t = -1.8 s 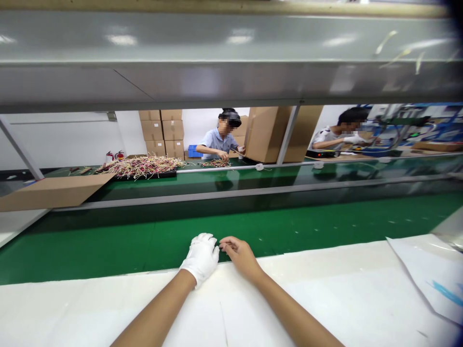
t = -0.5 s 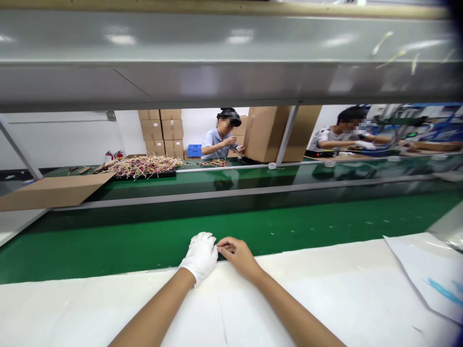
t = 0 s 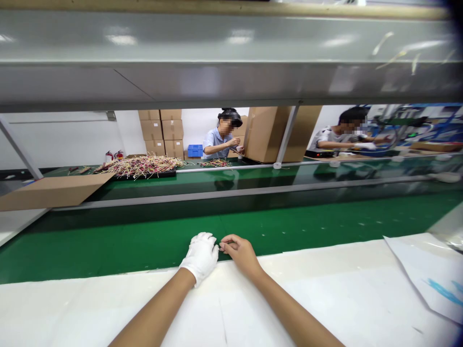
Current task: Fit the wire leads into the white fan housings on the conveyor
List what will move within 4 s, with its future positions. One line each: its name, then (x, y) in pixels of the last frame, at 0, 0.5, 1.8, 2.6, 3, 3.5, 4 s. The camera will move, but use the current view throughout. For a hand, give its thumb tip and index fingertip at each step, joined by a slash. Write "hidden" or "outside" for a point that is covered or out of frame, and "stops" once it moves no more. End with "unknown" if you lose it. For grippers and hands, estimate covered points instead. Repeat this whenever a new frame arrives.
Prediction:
right hand: (221, 243)/(222, 244) (223, 243)/(222, 242) (221, 246)/(220, 248) (220, 248)/(218, 249) stops

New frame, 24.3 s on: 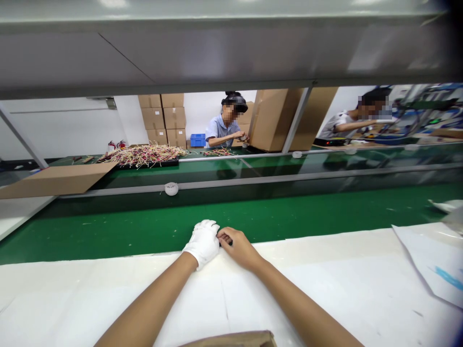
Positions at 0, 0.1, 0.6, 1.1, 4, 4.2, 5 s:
white round fan housing with blue center and wire leads: (171, 189) (171, 189) (171, 189) (171, 189) hidden (236, 223) (219, 224)
right hand: (220, 239)/(217, 240) (220, 238)/(217, 240) (221, 239)/(217, 241) (221, 239)/(217, 240) (220, 233)/(217, 227) (223, 225)/(227, 222) (235, 217)/(237, 219)

